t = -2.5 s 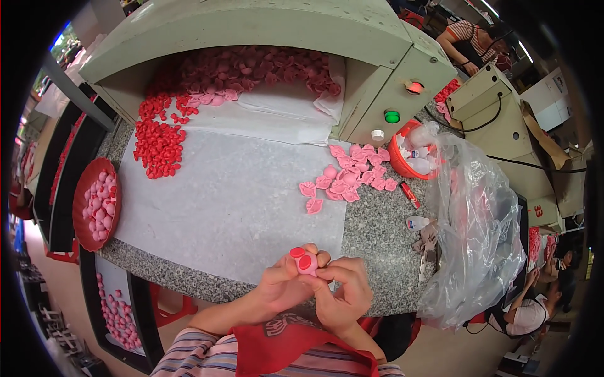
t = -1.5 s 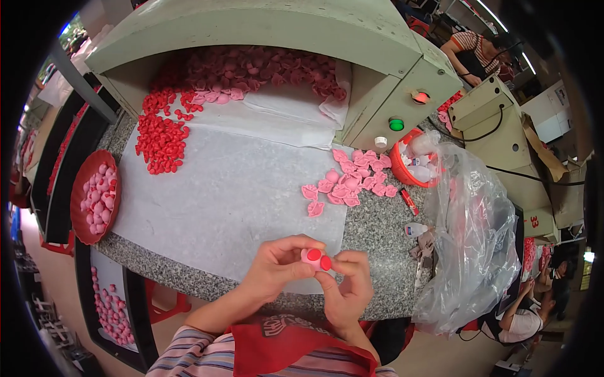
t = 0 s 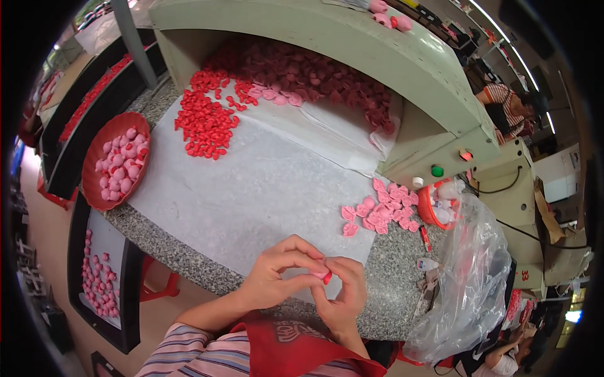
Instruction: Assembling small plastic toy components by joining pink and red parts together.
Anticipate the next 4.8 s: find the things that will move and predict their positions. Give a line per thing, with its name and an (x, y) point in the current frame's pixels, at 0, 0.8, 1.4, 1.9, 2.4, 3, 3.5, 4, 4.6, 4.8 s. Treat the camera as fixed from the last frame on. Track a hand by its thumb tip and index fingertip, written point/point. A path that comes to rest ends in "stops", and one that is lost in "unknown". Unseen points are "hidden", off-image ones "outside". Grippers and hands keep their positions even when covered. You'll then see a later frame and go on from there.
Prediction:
pink round toy with red feet: (322, 274) (313, 261) hidden hidden hidden hidden hidden hidden hidden hidden
pink plastic shell 1: hidden hidden hidden hidden hidden (336, 176) (339, 233) (346, 255) (350, 259) (354, 254)
red plastic feet piece 1: hidden hidden hidden hidden hidden hidden hidden (303, 216) (283, 203) (283, 203)
left hand: (317, 279)/(325, 268) (298, 258)/(300, 254) (252, 110)/(253, 102) (320, 92)/(322, 85) (249, 69)/(248, 57) (242, 114)/(233, 110) (254, 156)/(255, 152) (295, 213)/(301, 203) (324, 125)/(322, 113) (318, 130)/(318, 117)
right hand: (315, 277)/(330, 264) (296, 266)/(310, 250) (303, 275)/(310, 262) (327, 141)/(335, 132) (327, 116)/(335, 111) (333, 178)/(337, 170) (335, 238)/(336, 226) (349, 262)/(351, 241) (354, 263)/(352, 247) (362, 257)/(358, 243)

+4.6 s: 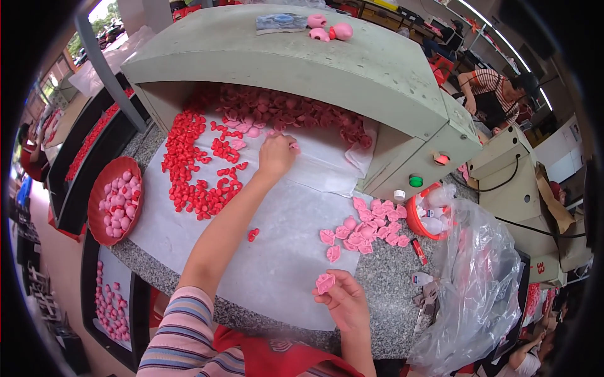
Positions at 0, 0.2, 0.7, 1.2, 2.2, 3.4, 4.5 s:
pink plastic shell 1: (325, 283) (330, 276) (252, 258) (224, 250) (310, 280) (329, 306) (251, 266)
red plastic feet piece 1: (253, 235) (253, 235) (253, 235) (254, 234) (324, 282) (334, 311) (259, 268)
left hand: (294, 149)/(290, 138) (285, 157)/(283, 144) (249, 267)/(251, 246) (214, 249)/(227, 235) (297, 273)/(312, 267) (314, 305)/(314, 297) (261, 230)/(268, 224)
right hand: (329, 286)/(326, 271) (338, 279)/(334, 266) (267, 256)/(260, 250) (251, 236)/(262, 225) (325, 290)/(327, 276) (315, 307)/(327, 301) (251, 183)/(258, 179)

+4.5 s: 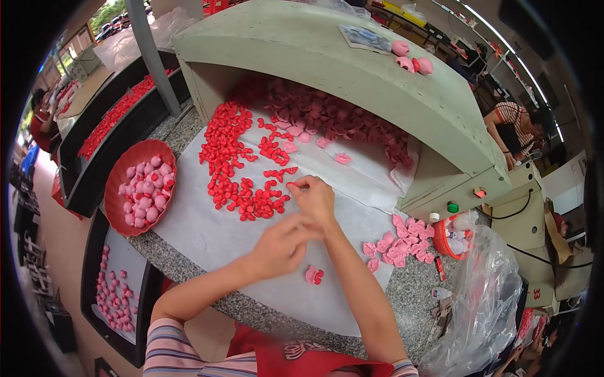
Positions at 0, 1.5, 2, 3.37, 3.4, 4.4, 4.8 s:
pink plastic shell 2: (343, 158) (355, 295) (356, 297) (304, 257) (301, 251) (310, 245) (310, 245)
red plastic feet piece 2: (291, 186) (368, 297) (365, 305) (310, 260) (308, 255) (318, 247) (318, 247)
pink plastic shell 3: hidden hidden hidden hidden hidden (352, 163) (341, 276)
red plastic feet piece 3: hidden hidden hidden hidden hidden (369, 262) (359, 279)
left hand: (309, 239)/(320, 233) (350, 303)/(358, 289) (354, 305)/(354, 293) (306, 270)/(304, 264) (303, 264)/(302, 259) (351, 160)/(352, 159) (345, 288)/(351, 265)
right hand: (293, 189)/(299, 185) (359, 309)/(372, 291) (352, 314)/(363, 297) (320, 255)/(321, 239) (318, 238)/(316, 222) (369, 263)/(368, 255) (366, 288)/(371, 273)

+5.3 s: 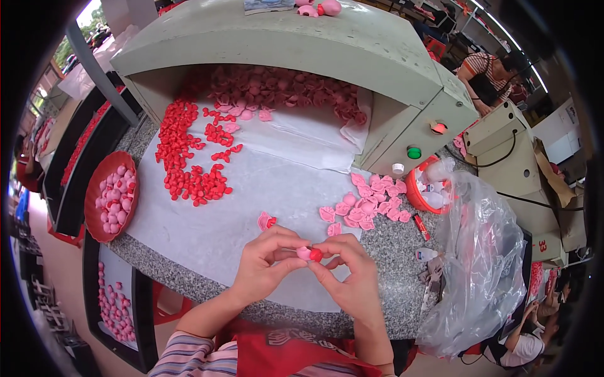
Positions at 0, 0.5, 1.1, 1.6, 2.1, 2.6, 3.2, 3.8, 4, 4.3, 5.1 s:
pink plastic shell 3: (304, 253) (299, 267) (288, 270) (266, 231) stops
red plastic feet piece 3: (316, 254) (311, 268) (299, 271) (275, 231) stops
pink plastic shell 4: (231, 126) (231, 126) (231, 126) (231, 126) (230, 125) (287, 210) (294, 231) (303, 238) (303, 233) (307, 242) (234, 209)
red plastic feet piece 4: (236, 148) (236, 148) (236, 148) (236, 148) (250, 158) (309, 219) (315, 233) (316, 244) (314, 240) (318, 247) (242, 212)
left hand: (304, 265)/(306, 246) (296, 276)/(302, 258) (285, 272)/(287, 262) (257, 232)/(259, 223) (227, 131)/(232, 122) (281, 208)/(287, 198) (294, 241)/(298, 214) (306, 248)/(304, 235) (304, 243)/(302, 231) (308, 246)/(306, 237) (246, 223)/(239, 217)
right hand: (315, 265)/(320, 249) (295, 284)/(310, 265) (288, 271)/(296, 263) (272, 235)/(268, 216) (255, 162)/(251, 155) (306, 221)/(308, 203) (314, 243)/(318, 224) (305, 254)/(317, 237) (300, 251)/(316, 239) (305, 250)/(320, 242) (249, 185)/(245, 168)

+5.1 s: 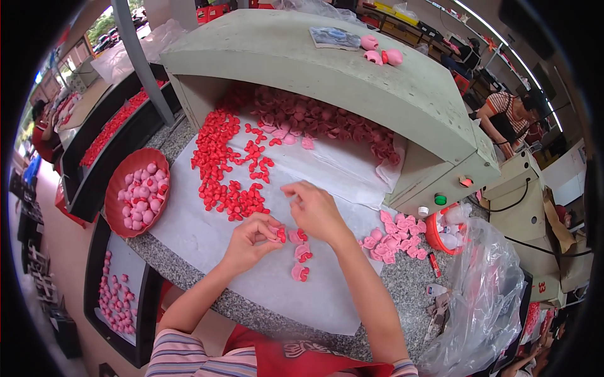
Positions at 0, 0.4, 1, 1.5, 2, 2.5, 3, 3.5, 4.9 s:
pink plastic shell 5: (308, 143) (308, 143) (311, 149) (339, 254) (333, 251) (338, 267) (342, 268) (342, 284) (347, 285)
red plastic feet piece 5: hidden (281, 182) (317, 213) (365, 255) (365, 265) (361, 264) (352, 270) (349, 284) (353, 287)
left hand: (280, 245)/(276, 239) (274, 215)/(282, 202) (309, 143)/(312, 143) (330, 254)/(338, 235) (323, 253)/(332, 230) (330, 273)/(337, 252) (336, 272)/(342, 259) (334, 283)/(340, 274) (340, 288)/(342, 276)
right hand: (289, 209)/(287, 193) (284, 188)/(283, 183) (320, 209)/(317, 209) (368, 261)/(362, 242) (365, 272)/(367, 251) (356, 275)/(363, 255) (349, 281)/(351, 263) (348, 290)/(351, 275) (344, 297)/(354, 283)

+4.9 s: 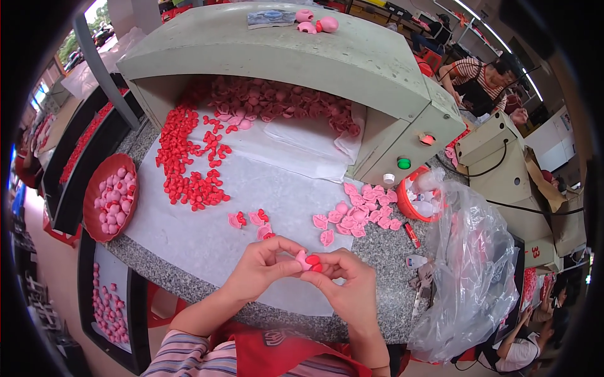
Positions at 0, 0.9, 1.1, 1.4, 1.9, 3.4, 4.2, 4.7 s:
pink plastic shell 5: (303, 260) (305, 265) (305, 261) (302, 258) (290, 260) (284, 208) stops
red plastic feet piece 5: (313, 263) (315, 268) (314, 266) (311, 263) (300, 262) hidden hidden (282, 215)
pink plastic shell 6: hidden hidden hidden hidden hidden (213, 211) (252, 219) (271, 231)
red plastic feet piece 6: hidden hidden hidden hidden hidden (215, 174) (273, 209) (283, 232)
left hand: (299, 265)/(301, 253) (305, 273)/(304, 262) (305, 267)/(304, 257) (301, 265)/(300, 253) (291, 263)/(288, 254) (199, 211)/(208, 197) (248, 228)/(247, 205) (272, 238)/(270, 221)
right hand: (306, 275)/(314, 259) (300, 278)/(317, 267) (298, 271)/(316, 261) (299, 264)/(314, 257) (294, 261)/(302, 256) (216, 178)/(213, 168) (279, 209)/(271, 200) (284, 244)/(282, 226)

